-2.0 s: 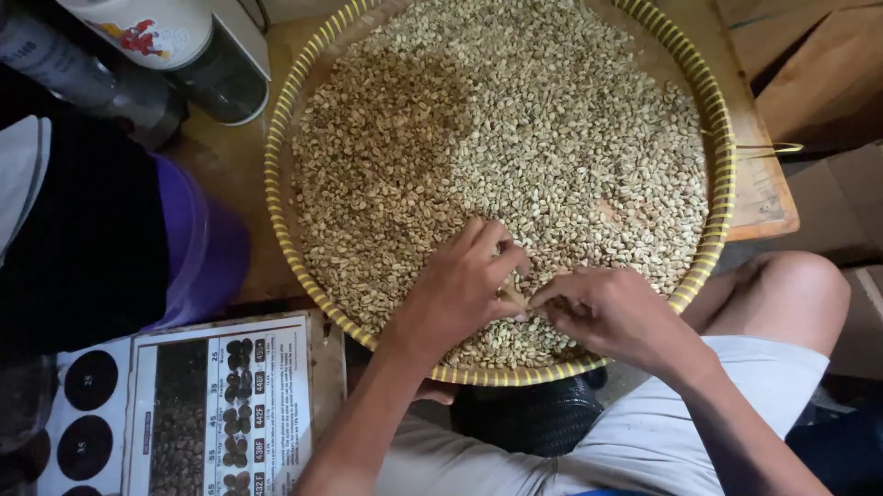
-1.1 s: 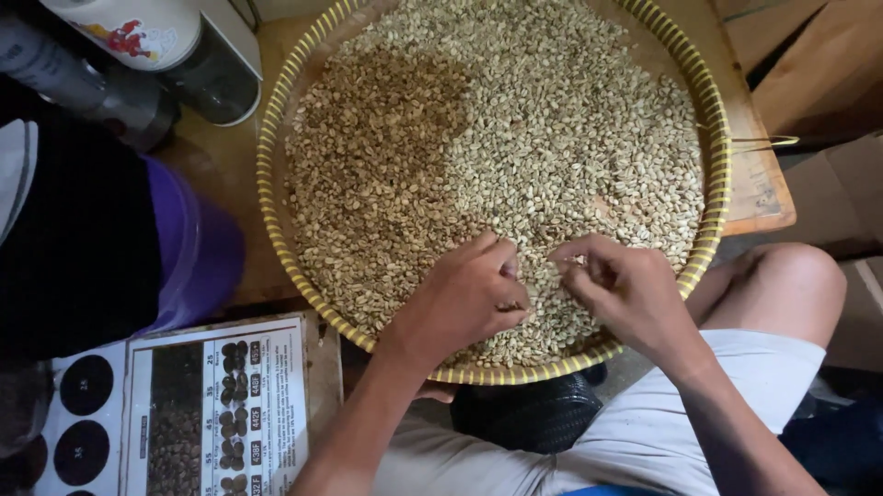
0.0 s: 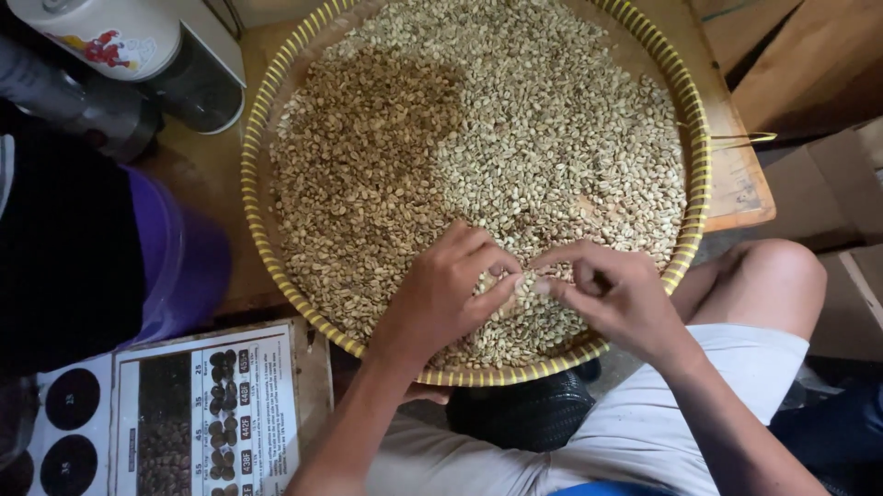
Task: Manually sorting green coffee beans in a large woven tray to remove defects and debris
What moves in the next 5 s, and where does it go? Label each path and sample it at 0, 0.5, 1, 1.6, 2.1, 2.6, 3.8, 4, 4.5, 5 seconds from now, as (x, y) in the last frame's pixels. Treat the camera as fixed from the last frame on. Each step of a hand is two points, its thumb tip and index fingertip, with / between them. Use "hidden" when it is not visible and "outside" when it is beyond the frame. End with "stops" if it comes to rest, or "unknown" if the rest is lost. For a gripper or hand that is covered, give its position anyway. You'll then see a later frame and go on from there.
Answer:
left hand: (509, 272)/(508, 274) (516, 277)/(521, 267) (530, 314)/(523, 341) (461, 240)/(478, 221) (455, 251)/(481, 229) (457, 256)/(488, 231) (483, 269)/(485, 248) (483, 270)/(486, 251) (484, 273)/(492, 261) (474, 269)/(489, 265)
right hand: (546, 287)/(538, 268) (548, 281)/(545, 267) (635, 213)/(619, 239) (590, 227)/(555, 222) (553, 275)/(527, 254) (571, 263)/(556, 218) (530, 302)/(522, 296) (530, 291)/(522, 283) (559, 251)/(552, 246) (572, 235)/(556, 217)

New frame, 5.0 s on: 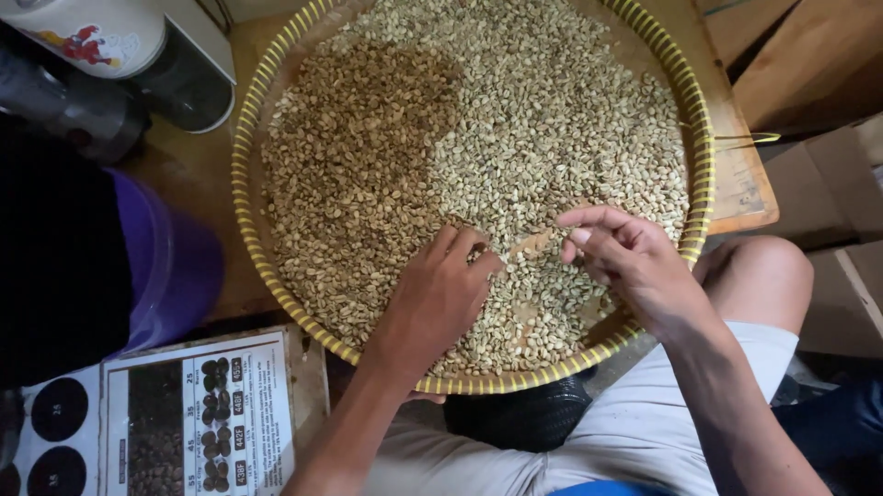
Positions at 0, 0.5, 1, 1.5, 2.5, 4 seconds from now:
left hand: (475, 272)/(490, 269) (482, 281)/(503, 258) (461, 261)/(480, 240) (455, 258)/(471, 234) (453, 257)/(469, 250) (466, 268)/(484, 266)
right hand: (576, 239)/(559, 221) (645, 194)/(655, 216) (602, 255)/(602, 236) (562, 263)/(534, 213) (538, 286)/(523, 259) (559, 269)/(534, 260)

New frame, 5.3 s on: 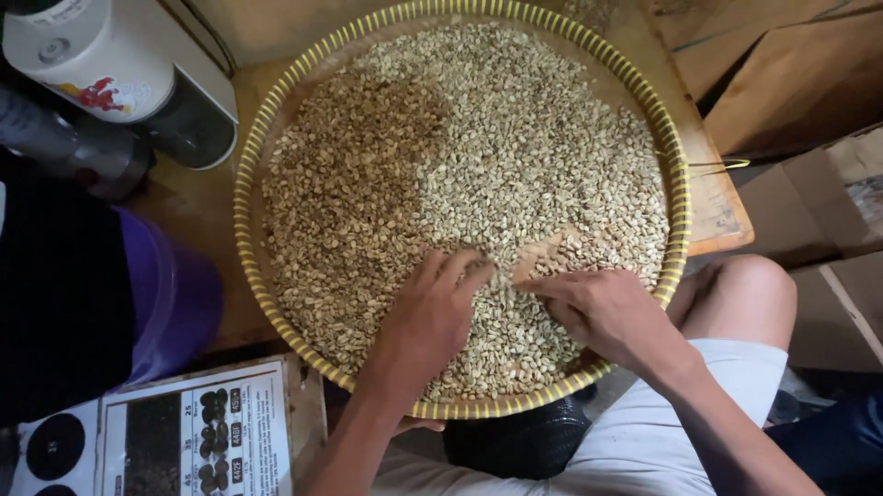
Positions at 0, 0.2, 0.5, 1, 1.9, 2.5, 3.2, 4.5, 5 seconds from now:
left hand: (457, 294)/(488, 268) (468, 295)/(487, 294) (460, 290)/(489, 268) (460, 284)/(479, 276) (471, 288)/(482, 249) (471, 287)/(483, 252) (475, 285)/(474, 274) (482, 289)/(471, 274) (492, 301)/(479, 276)
right hand: (562, 300)/(528, 289) (574, 280)/(545, 258) (562, 296)/(546, 292) (630, 230)/(621, 205) (588, 278)/(558, 263) (598, 264)/(577, 259) (604, 259)/(582, 254) (592, 270)/(567, 235) (600, 264)/(583, 239)

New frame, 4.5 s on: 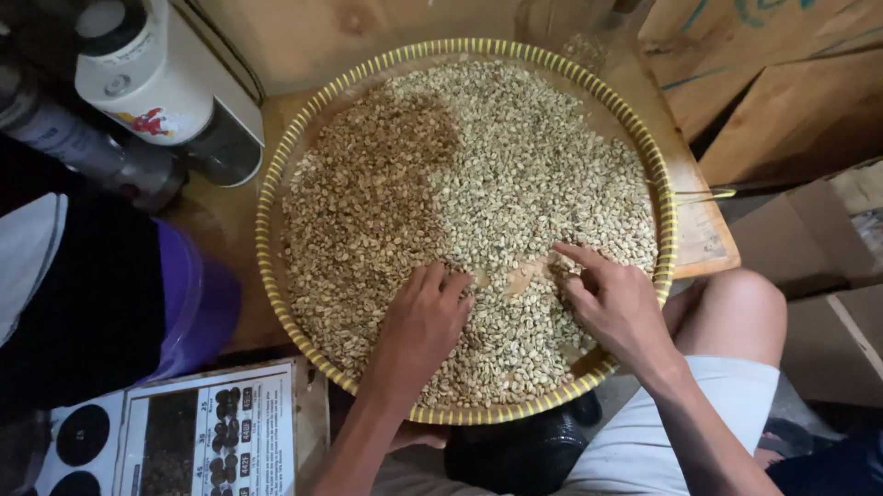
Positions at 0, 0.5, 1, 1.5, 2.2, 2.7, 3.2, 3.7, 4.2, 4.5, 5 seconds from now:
left hand: (476, 301)/(466, 287) (484, 312)/(473, 289) (474, 305)/(469, 298) (475, 309)/(471, 295) (475, 309)/(473, 293) (474, 308)/(471, 292) (508, 309)/(498, 271) (481, 304)/(487, 292) (493, 307)/(492, 302) (481, 306)/(477, 301) (482, 307)/(479, 301)
right hand: (576, 286)/(554, 253) (584, 280)/(568, 257) (572, 320)/(555, 294) (583, 304)/(573, 278) (562, 334)/(554, 322) (553, 330)/(555, 320) (616, 267)/(607, 276) (550, 306)/(536, 287) (542, 308)/(529, 297) (546, 305)/(531, 296) (535, 308)/(523, 295)

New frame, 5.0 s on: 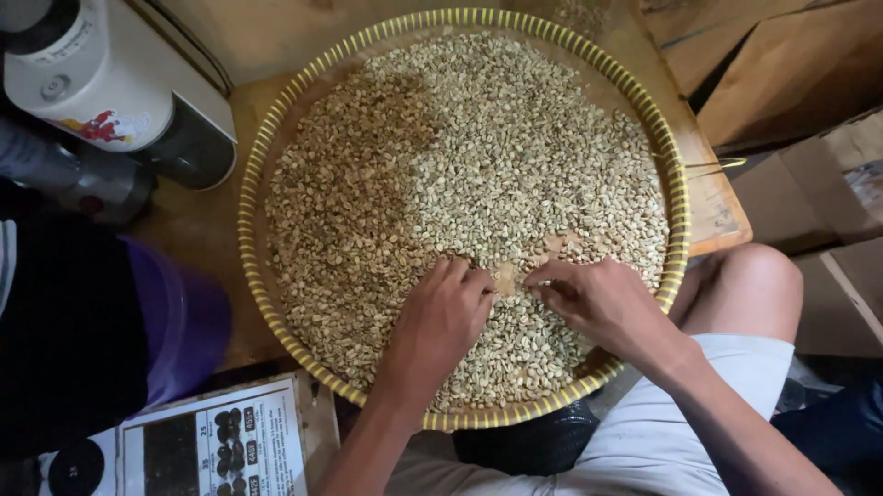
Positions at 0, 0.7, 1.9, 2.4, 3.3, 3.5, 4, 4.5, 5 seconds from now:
left hand: (488, 301)/(485, 294) (485, 300)/(478, 293) (488, 286)/(476, 273) (478, 285)/(482, 270) (456, 275)/(471, 266) (462, 279)/(475, 265) (479, 283)/(500, 267) stops
right hand: (545, 298)/(531, 285) (533, 296)/(542, 289) (543, 280)/(523, 250) (542, 275)/(519, 242) (552, 278)/(534, 261) (625, 210)/(605, 191) (562, 255)/(553, 244) (547, 259)/(532, 251) (583, 208)/(576, 212)

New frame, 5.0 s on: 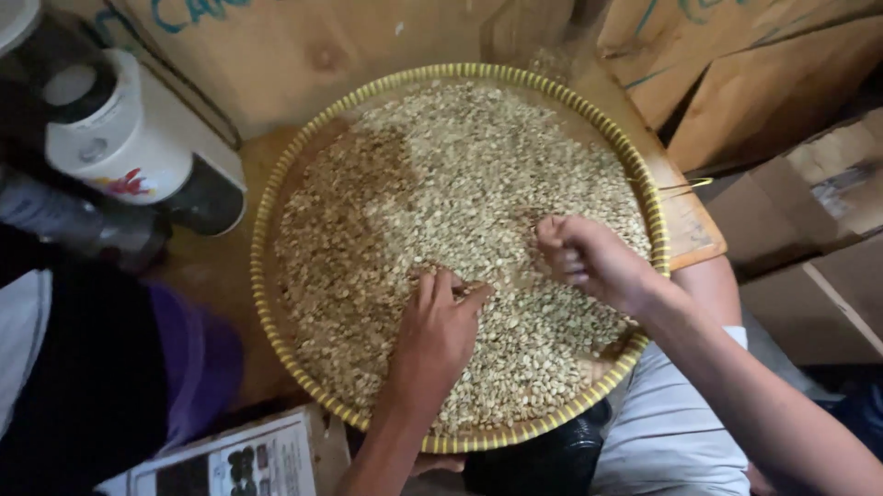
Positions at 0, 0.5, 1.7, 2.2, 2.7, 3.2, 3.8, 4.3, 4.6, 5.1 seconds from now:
pile of green coffee beans: (461, 258) (461, 258) (461, 258) (461, 258) (446, 268) (447, 263) (453, 264) (454, 260) (452, 254) (454, 253)
left hand: (467, 313)/(485, 298) (468, 319)/(484, 292) (460, 326)/(473, 291) (463, 322)/(474, 291) (463, 321)/(467, 319) (446, 323)/(462, 297) (457, 311)/(455, 293) (449, 317)/(459, 305) (475, 319)/(472, 297) (475, 324)/(487, 301)
right hand: (551, 238)/(546, 243) (612, 162)/(584, 148) outside unknown

